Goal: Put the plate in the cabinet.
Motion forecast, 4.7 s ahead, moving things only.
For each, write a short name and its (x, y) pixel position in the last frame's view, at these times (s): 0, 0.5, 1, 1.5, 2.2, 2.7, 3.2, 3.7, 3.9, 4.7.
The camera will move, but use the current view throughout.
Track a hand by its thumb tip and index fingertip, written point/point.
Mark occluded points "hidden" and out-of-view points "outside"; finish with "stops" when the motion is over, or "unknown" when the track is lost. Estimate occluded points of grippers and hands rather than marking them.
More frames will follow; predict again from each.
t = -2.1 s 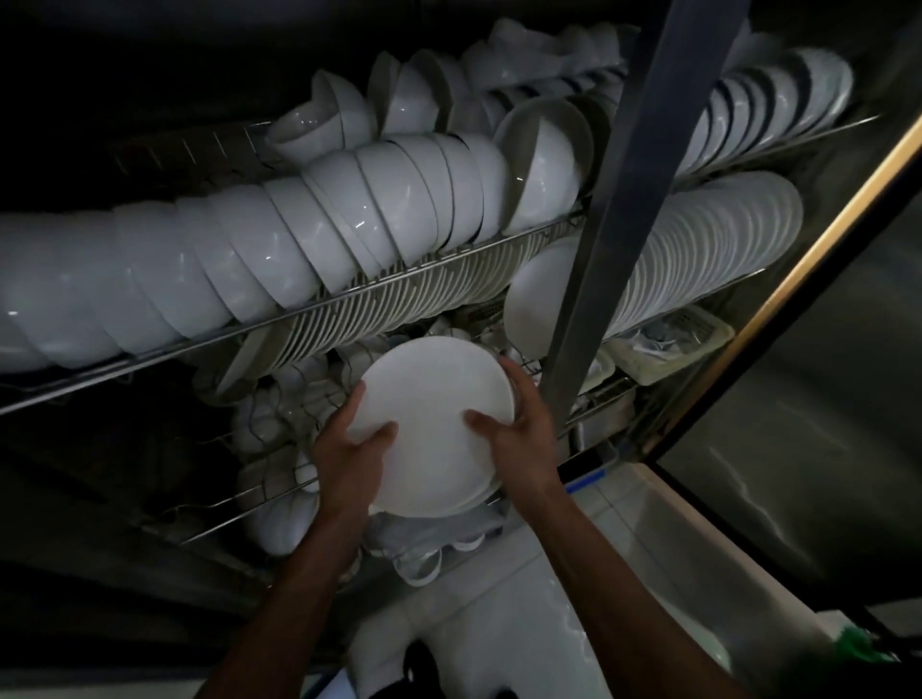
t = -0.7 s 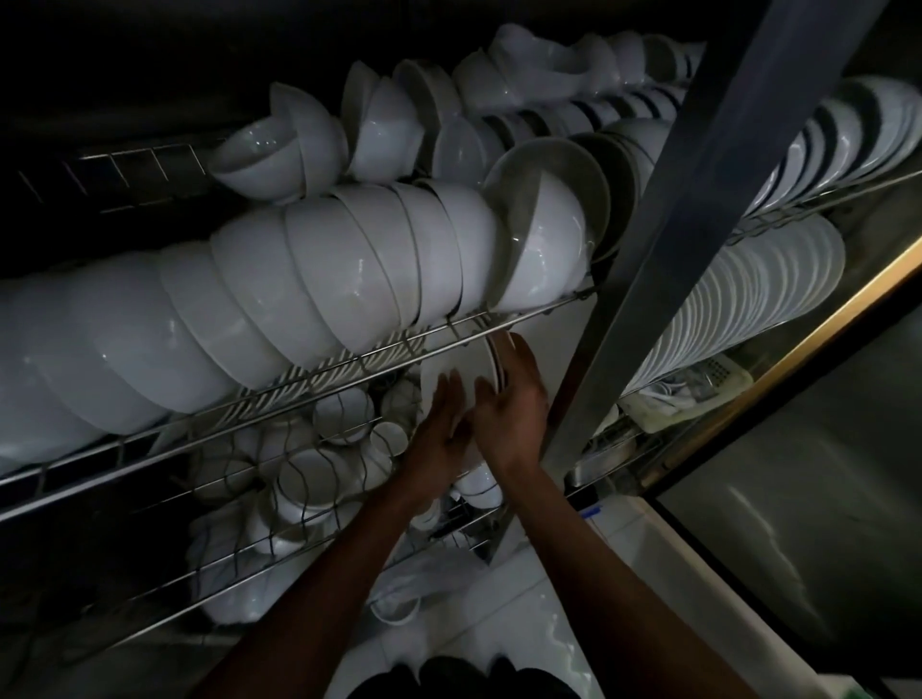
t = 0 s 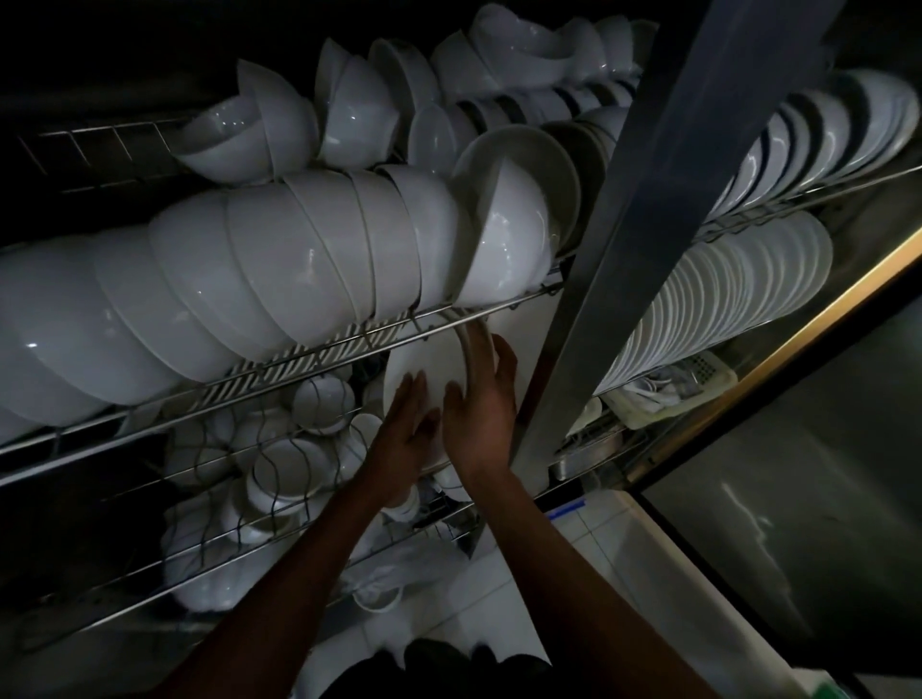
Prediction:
stack of white plates: (435, 389) (436, 384) (439, 375) (449, 361) (449, 361) (449, 361) hidden hidden hidden hidden
left hand: (428, 424)/(413, 382) (429, 423)/(417, 387) (431, 436)/(425, 396) (410, 442)/(417, 417) (278, 580)/(264, 538) outside unknown
right hand: (460, 387)/(473, 317) (460, 395)/(480, 328) (447, 399)/(476, 341) (439, 429)/(443, 371) (326, 530)/(299, 501) outside outside unknown

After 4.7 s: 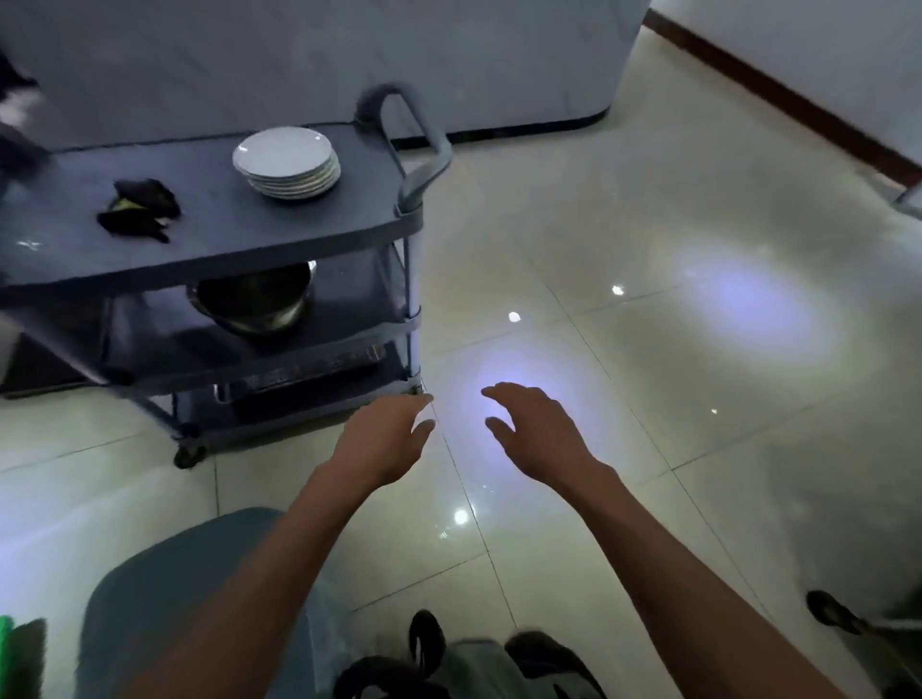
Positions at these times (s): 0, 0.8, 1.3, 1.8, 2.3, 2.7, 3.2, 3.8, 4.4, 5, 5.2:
stack of white plates: (285, 159) (285, 159) (285, 159) (283, 155) (289, 166) (290, 167) (289, 165) (283, 155) (319, 144) (452, 181) (515, 216)
left hand: (430, 419)/(429, 395) (333, 244)/(321, 231) (281, 173)/(274, 166) (244, 148)/(235, 138) (258, 160)/(243, 142) (262, 167)/(243, 145) (258, 161)/(245, 143) (254, 152)/(224, 127) (287, 136)/(271, 103) (430, 166)/(426, 127) (492, 197)/(498, 154)
right hand: (490, 416)/(485, 385) (376, 228)/(371, 210) (327, 173)/(327, 163) (306, 150)/(323, 137) (307, 151)/(319, 140) (311, 153)/(322, 141) (309, 151)/(319, 137) (301, 138)/(315, 119) (331, 127)/(359, 108) (472, 172)/(501, 149) (537, 211)/(576, 193)

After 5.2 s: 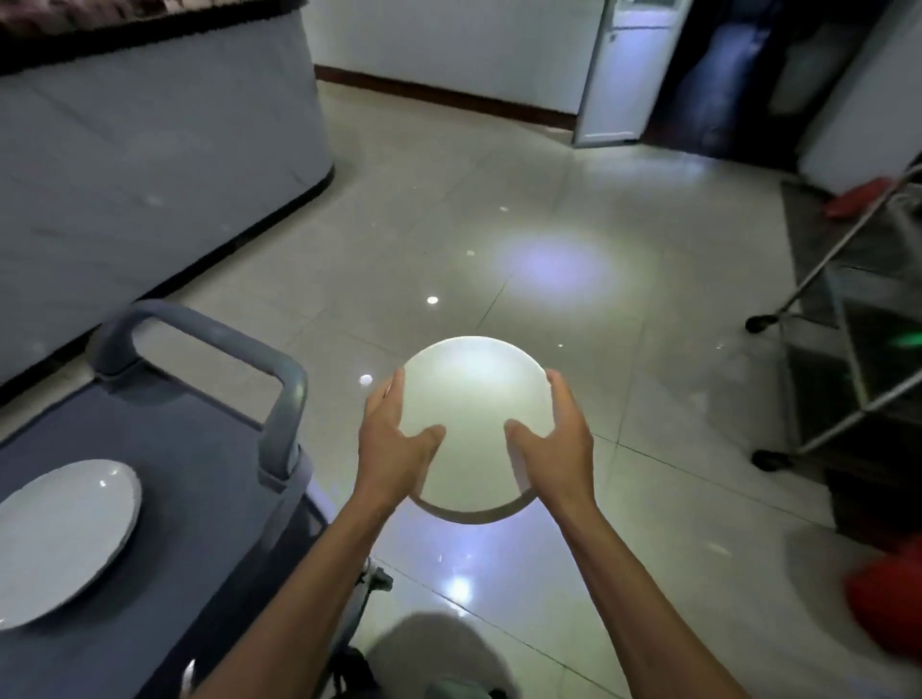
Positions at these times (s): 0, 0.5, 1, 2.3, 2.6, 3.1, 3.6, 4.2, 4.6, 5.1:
stack of white plates: (474, 427) (742, 453) outside hidden hidden hidden hidden hidden hidden hidden
left hand: (437, 427)/(401, 367) (688, 437)/(706, 373) (873, 467)/(890, 415) unknown
right hand: (516, 424)/(540, 375) (774, 470)/(833, 440) outside unknown

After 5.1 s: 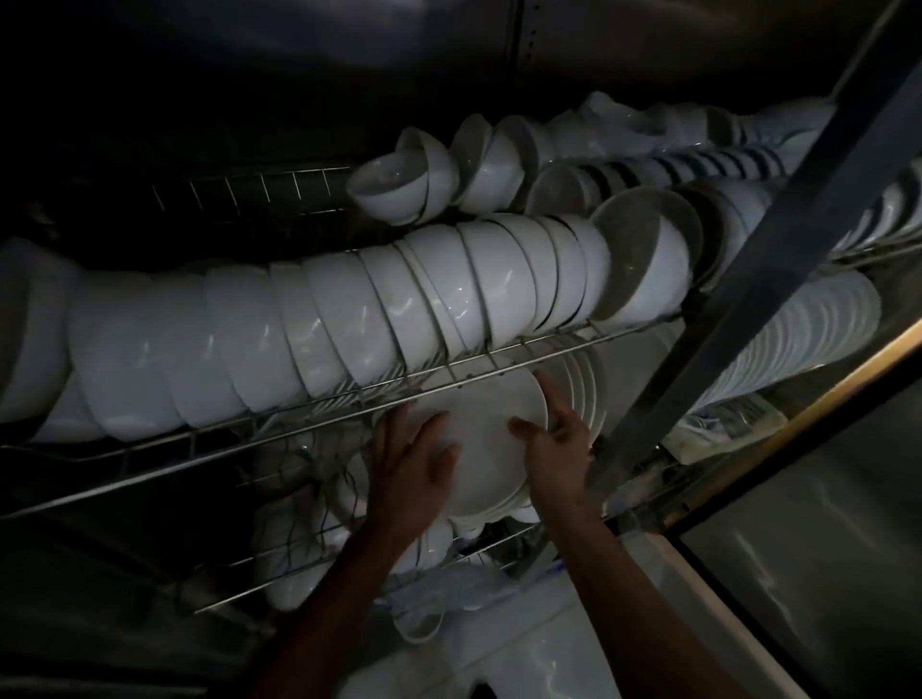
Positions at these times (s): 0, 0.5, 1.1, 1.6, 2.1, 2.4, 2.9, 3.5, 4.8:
stack of white plates: (480, 440) (471, 424) (463, 424) (458, 428) (452, 431) (453, 432) (453, 432) (453, 432) hidden
left hand: (453, 449)/(445, 416) (479, 444)/(462, 407) (469, 445)/(454, 405) (455, 451)/(441, 415) (441, 463)/(424, 430) (438, 469)/(423, 438) (428, 472)/(426, 450) (273, 698)/(273, 636) unknown
right hand: (510, 424)/(532, 371) (500, 412)/(505, 362) (487, 414)/(494, 361) (485, 422)/(491, 369) (471, 426)/(481, 384) (469, 434)/(475, 401) (482, 444)/(478, 400) (323, 648)/(294, 613) unknown

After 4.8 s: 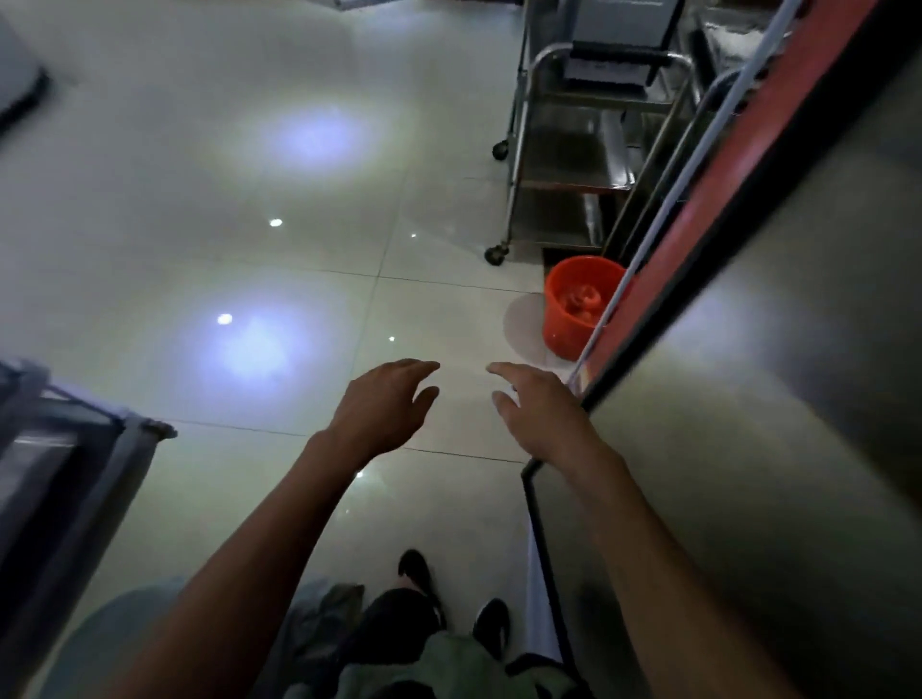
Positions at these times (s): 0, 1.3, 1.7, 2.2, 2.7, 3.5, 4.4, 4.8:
left hand: (435, 387)/(437, 360) outside outside outside outside outside outside outside
right hand: (496, 391)/(488, 364) (1, 266)/outside outside outside outside outside outside outside

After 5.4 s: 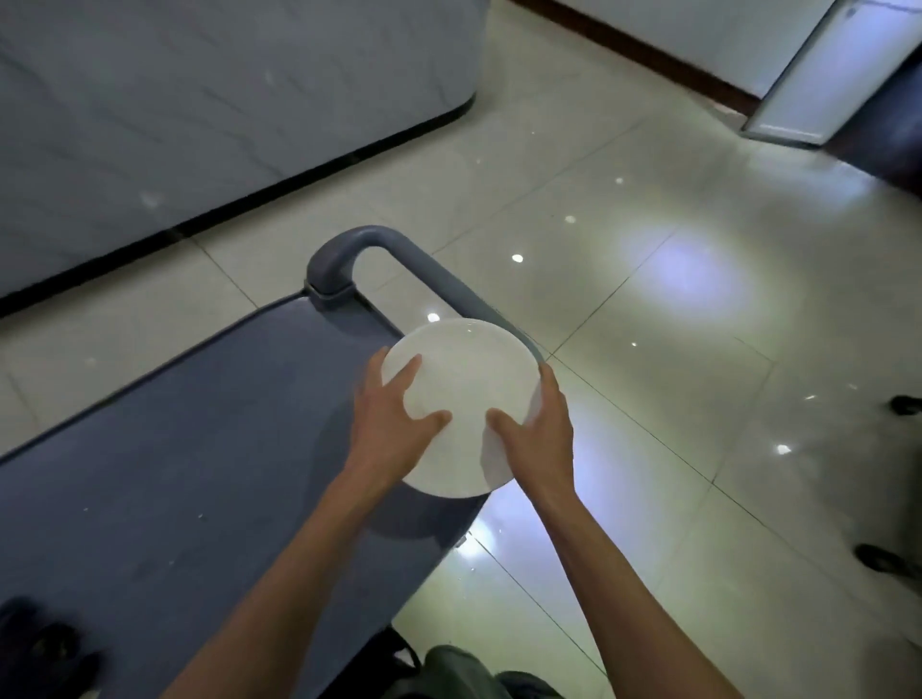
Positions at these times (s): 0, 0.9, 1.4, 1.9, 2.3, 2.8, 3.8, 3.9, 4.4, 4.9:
white plate: (461, 408) (914, 580) outside outside outside outside hidden hidden hidden hidden
left hand: (445, 408)/(413, 352) (893, 572)/(878, 501) outside outside outside outside unknown
right hand: (493, 404)/(541, 360) outside outside outside outside unknown

